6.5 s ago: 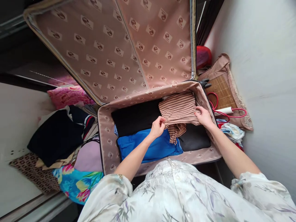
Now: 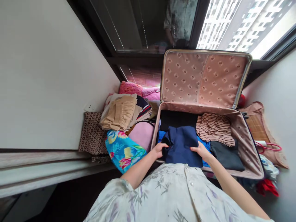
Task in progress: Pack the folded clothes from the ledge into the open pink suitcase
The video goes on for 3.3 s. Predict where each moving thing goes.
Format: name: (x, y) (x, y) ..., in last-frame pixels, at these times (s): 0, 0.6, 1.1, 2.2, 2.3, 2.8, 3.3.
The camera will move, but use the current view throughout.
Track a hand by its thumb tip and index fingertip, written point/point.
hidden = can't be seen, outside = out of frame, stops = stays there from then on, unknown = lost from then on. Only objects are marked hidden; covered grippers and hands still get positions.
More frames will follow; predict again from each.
plain navy garment: (181, 146) (174, 126) (175, 124) stops
tan shorts: (119, 113) (119, 113) (119, 113) (127, 112) (131, 113) (184, 151) (214, 126)
left hand: (170, 148)/(171, 141) (173, 147)/(169, 141) (166, 143)/(165, 134) (118, 111)/(123, 109) (123, 113)/(129, 111) (176, 142)/(181, 141) unknown
right hand: (189, 147)/(189, 141) (180, 114)/(179, 111) (169, 143)/(167, 134) (183, 133)/(184, 118) (185, 134)/(187, 117) (202, 151)/(201, 145) (228, 127)/(233, 124)

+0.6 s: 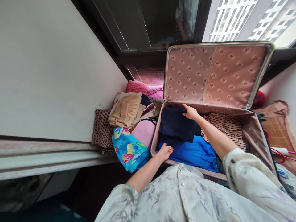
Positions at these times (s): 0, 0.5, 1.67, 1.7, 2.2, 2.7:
tan shorts: (126, 110) (126, 110) (129, 111) (133, 112) (183, 153) (221, 128)
left hand: (173, 147)/(170, 141) (165, 143)/(165, 134) (119, 110)/(124, 108) (123, 113)/(129, 110) (175, 143)/(180, 143) unknown
right hand: (182, 114)/(182, 111) (172, 142)/(169, 133) (183, 134)/(186, 119) (184, 136)/(188, 118) (201, 155)/(202, 148) (237, 131)/(243, 127)

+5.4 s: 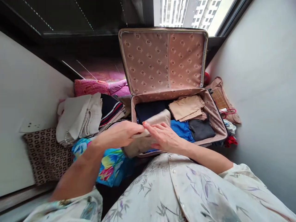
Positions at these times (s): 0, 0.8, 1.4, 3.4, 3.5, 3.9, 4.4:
gray khaki shorts: (148, 133) (205, 122) (198, 121) stops
off-white pants: (79, 117) (79, 117) (79, 117) (79, 117) (79, 117) (79, 118) (71, 117)
left hand: (138, 136)/(135, 139) (196, 121)/(198, 118) (192, 137)/(190, 131) (64, 134)/(62, 134) (66, 136)/(60, 139) (70, 133)/(68, 135) (45, 121)/(36, 118)

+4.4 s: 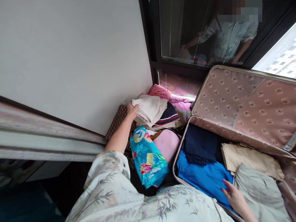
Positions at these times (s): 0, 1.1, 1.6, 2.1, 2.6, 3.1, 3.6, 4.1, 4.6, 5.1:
off-white pants: (149, 109) (231, 170) (216, 174) (210, 173) (206, 172) (210, 172) (213, 173) (220, 178) (230, 152) (205, 171)
left hand: (139, 105)/(137, 101) (246, 153)/(249, 148) (203, 173)/(201, 168) (187, 179)/(187, 175) (189, 183)/(197, 163) (181, 174)/(183, 170) (187, 168)/(185, 165) (198, 170)/(196, 173) (199, 152)/(205, 158) (187, 170)/(183, 157)
right hand: (222, 186)/(221, 182) (257, 188)/(250, 184) (225, 193)/(220, 192) (225, 200)/(217, 194) (215, 191)/(203, 174) (193, 181)/(193, 178) (185, 174)/(184, 172) (210, 174)/(212, 172) (273, 174)/(263, 163) (232, 204)/(231, 199)

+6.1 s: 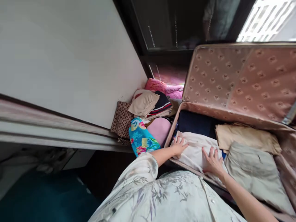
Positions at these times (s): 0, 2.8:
light beige shorts: (144, 103) (193, 126)
left hand: (182, 160)/(187, 145) (186, 115)/(189, 105)
right hand: (205, 166)/(202, 148) (209, 135)/(217, 128)

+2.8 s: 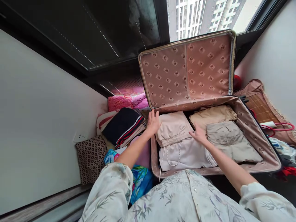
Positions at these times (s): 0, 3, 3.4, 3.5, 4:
navy shorts with red and white stripes: (124, 126) (196, 129) (217, 119) (216, 119) (208, 121)
left hand: (161, 123)/(159, 112) (184, 131)/(179, 123) (203, 121)/(193, 111) (202, 124)/(195, 113) (212, 134)/(212, 123)

